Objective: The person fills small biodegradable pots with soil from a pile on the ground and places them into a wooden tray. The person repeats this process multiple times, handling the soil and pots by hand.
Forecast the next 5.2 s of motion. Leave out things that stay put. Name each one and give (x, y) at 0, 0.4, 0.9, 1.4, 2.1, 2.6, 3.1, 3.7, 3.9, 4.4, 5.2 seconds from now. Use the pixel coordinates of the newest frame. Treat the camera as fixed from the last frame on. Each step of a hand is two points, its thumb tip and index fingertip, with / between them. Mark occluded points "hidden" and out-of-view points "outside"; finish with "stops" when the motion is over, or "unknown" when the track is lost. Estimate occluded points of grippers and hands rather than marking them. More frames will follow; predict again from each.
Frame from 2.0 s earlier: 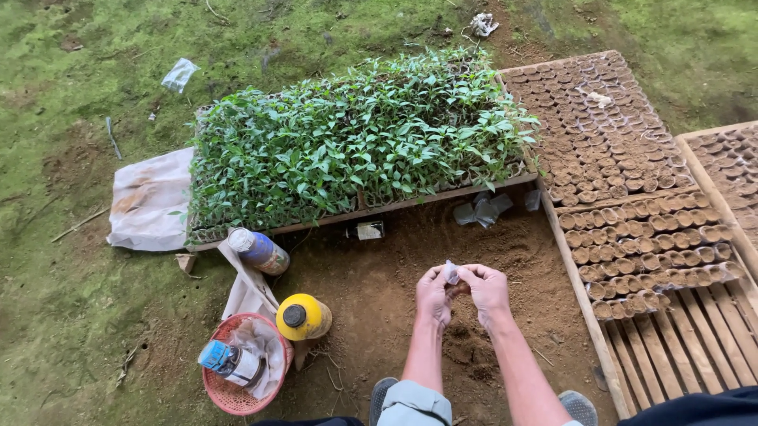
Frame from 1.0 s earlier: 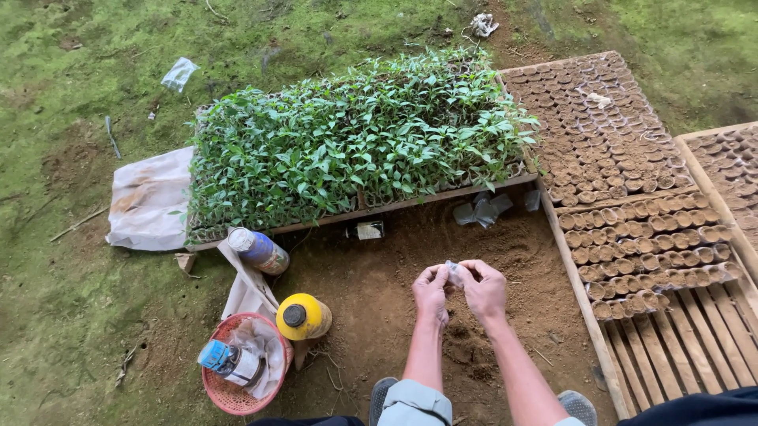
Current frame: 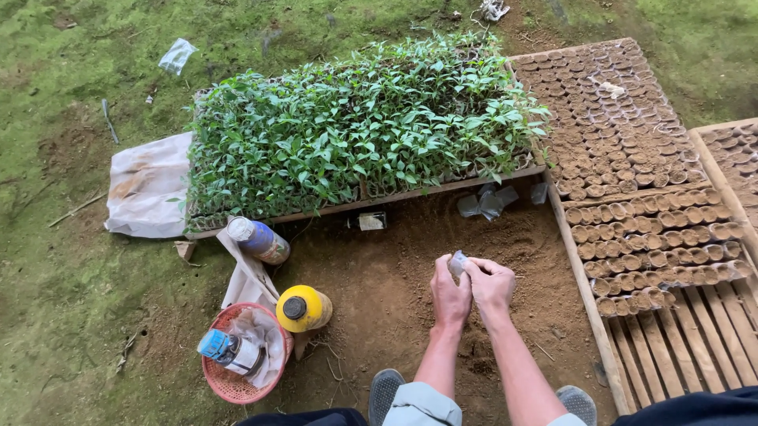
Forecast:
small clear plastic seedling pot: (457, 265) (461, 265) (457, 265) (432, 258) (413, 258) (406, 254) (418, 253) (432, 256) (433, 256) (438, 266) (449, 259)
left hand: (469, 274)/(454, 255) (455, 278)/(451, 263) (459, 274)/(450, 261) (429, 262)/(429, 262) (403, 264)/(408, 263) (402, 259)/(404, 259) (409, 260)/(413, 260) (428, 261)/(430, 263) (435, 261)/(436, 262) (430, 255)/(433, 259) (435, 251)/(436, 255)
right hand: (463, 267)/(466, 260) (462, 270)/(465, 262) (466, 271)/(465, 265) (462, 288)/(482, 278) (430, 299)/(444, 275) (456, 249)/(460, 227) (445, 269)/(450, 256) (431, 265)/(439, 264) (438, 258)/(440, 259) (441, 261)/(444, 262) (462, 246)/(458, 245)

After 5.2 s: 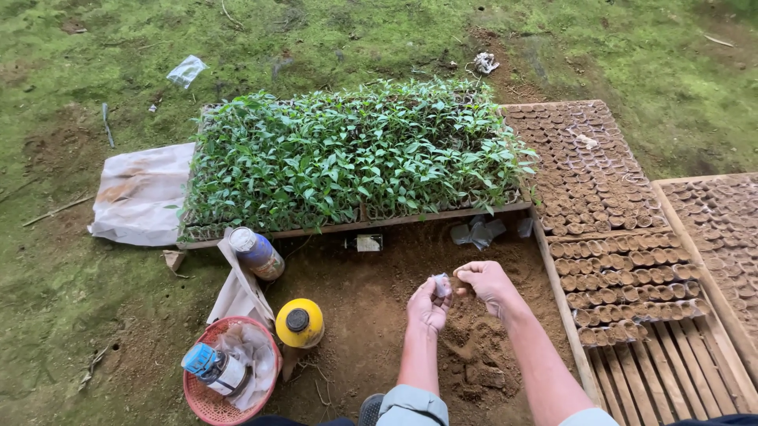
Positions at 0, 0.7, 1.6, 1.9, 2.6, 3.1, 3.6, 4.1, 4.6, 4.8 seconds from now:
left hand: (429, 277)/(430, 281) (429, 275)/(431, 280) (436, 272)/(439, 272) (430, 279)/(436, 275) (430, 276)/(436, 268) (431, 273)/(436, 266) (434, 273)/(440, 267) (430, 278)/(432, 269) (429, 272)/(435, 261) (429, 268)/(434, 259)
right hand: (460, 272)/(455, 271) (460, 273)/(453, 270) (450, 283)/(451, 287) (461, 281)/(464, 284) (461, 318)/(455, 315) (453, 274)/(448, 267) (450, 280)/(448, 275) (451, 317)/(458, 305) (462, 345)/(451, 347) (462, 291)/(463, 284)

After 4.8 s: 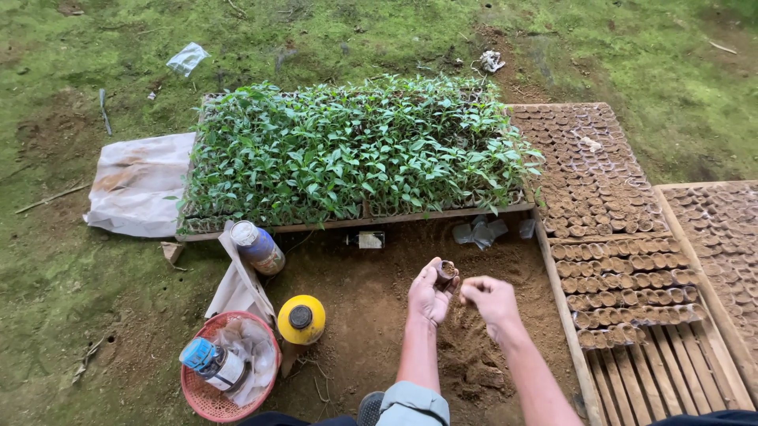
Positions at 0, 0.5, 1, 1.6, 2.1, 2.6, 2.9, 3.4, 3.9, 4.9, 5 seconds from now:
small clear plastic seedling pot: (445, 276) (443, 275) (441, 276) (441, 275) (457, 279) (540, 266) outside outside outside (711, 204) (711, 204)
left hand: (429, 266)/(435, 257) (432, 266)/(438, 257) (430, 267)/(439, 260) (428, 267)/(436, 260) (437, 266)/(444, 260) (484, 256)/(492, 253) (619, 219)/(632, 223) (605, 308)/(597, 311) (639, 339)/(637, 345) (481, 268)/(502, 278) (482, 265)/(496, 271)
right hand: (463, 290)/(464, 283) (456, 265)/(448, 258) (460, 274)/(464, 272) (462, 308)/(457, 305) (462, 266)/(465, 262) (490, 265)/(489, 259) (623, 233)/(615, 226) (665, 331)/(659, 319) (635, 317)/(633, 312) (541, 298)/(541, 289) (525, 290)/(525, 283)

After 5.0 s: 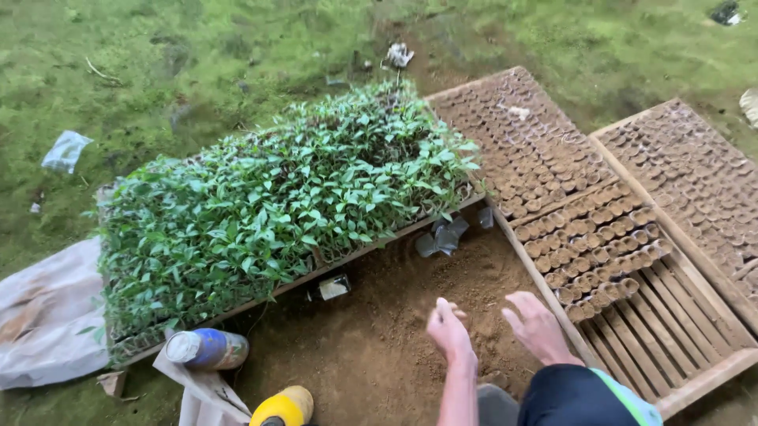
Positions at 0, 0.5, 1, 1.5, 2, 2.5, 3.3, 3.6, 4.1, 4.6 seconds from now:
small clear plastic seedling pot: hidden hidden hidden hidden hidden hidden (451, 316) (450, 314) (444, 316) (438, 327)
flat grey translucent plastic sleeves: hidden hidden hidden hidden hidden hidden (421, 346) (401, 329) (371, 289) (371, 289)
small clear plastic sleeve: hidden hidden hidden (417, 266) (422, 302) (417, 305) (407, 309) stops
left hand: (441, 302)/(458, 306) (392, 294)/(358, 283) (407, 277)/(391, 259) (368, 303)/(340, 286) (401, 344)/(388, 312) (415, 341)/(395, 312) (386, 342)/(379, 332) (405, 331)/(402, 327) (413, 335)/(420, 331) (428, 336)/(420, 319)
right hand: (506, 311)/(507, 298) (470, 269)/(483, 245) (425, 254)/(431, 239) (433, 265)/(441, 243) (431, 328)/(423, 306) (428, 323)/(423, 296) (459, 329)/(452, 313) (454, 320)/(451, 319) (453, 318)/(447, 325) (450, 327)/(445, 329)

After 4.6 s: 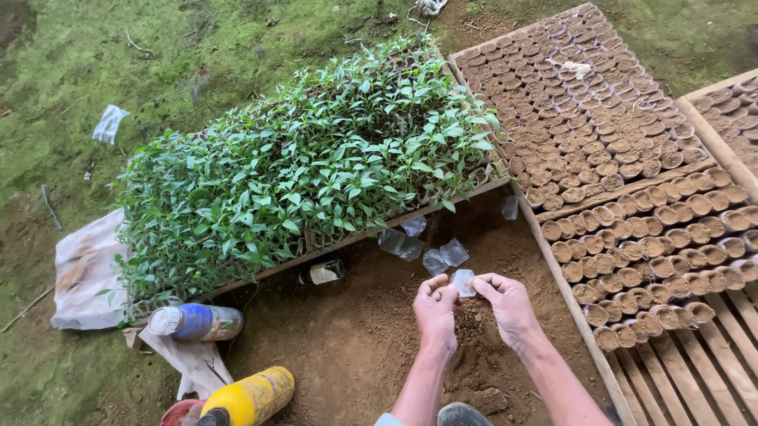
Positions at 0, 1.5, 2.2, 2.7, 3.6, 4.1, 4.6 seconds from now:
small clear plastic seedling pot: (463, 283) (430, 285) (446, 287) (445, 290) (453, 300) (436, 301) (435, 298)
left hand: (454, 290)/(446, 276) (429, 284)/(431, 292) (443, 290)/(446, 294) (443, 293)/(449, 293) (438, 304)/(449, 305) (425, 289)/(434, 283) (421, 288)/(427, 281)
right hand: (475, 283)/(469, 285) (471, 302)/(462, 295) (460, 295)/(452, 283) (465, 294)/(454, 282) (459, 295)/(459, 297) (468, 298)/(471, 279) (456, 298)/(461, 280)

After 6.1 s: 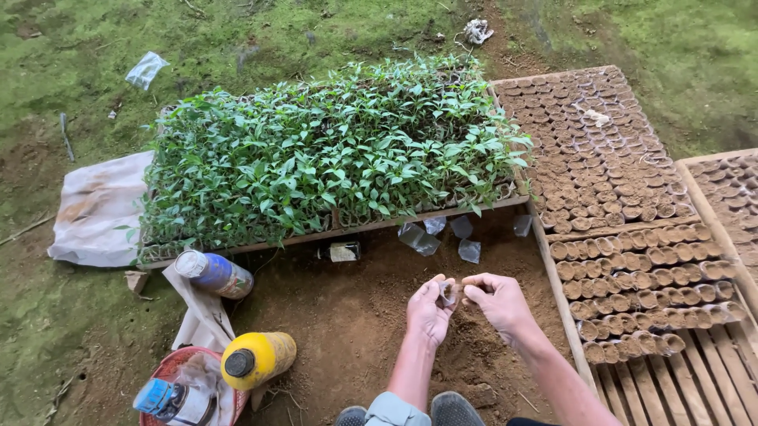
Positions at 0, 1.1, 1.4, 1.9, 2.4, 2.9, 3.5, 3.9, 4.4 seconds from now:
right hand: (465, 289)/(462, 282) (454, 321)/(460, 285) (473, 332)/(470, 329) (457, 286)/(453, 272) (475, 314)/(486, 294) (495, 359)/(488, 346) (459, 277)/(457, 268) (465, 276)/(456, 268) (456, 293)/(452, 291)

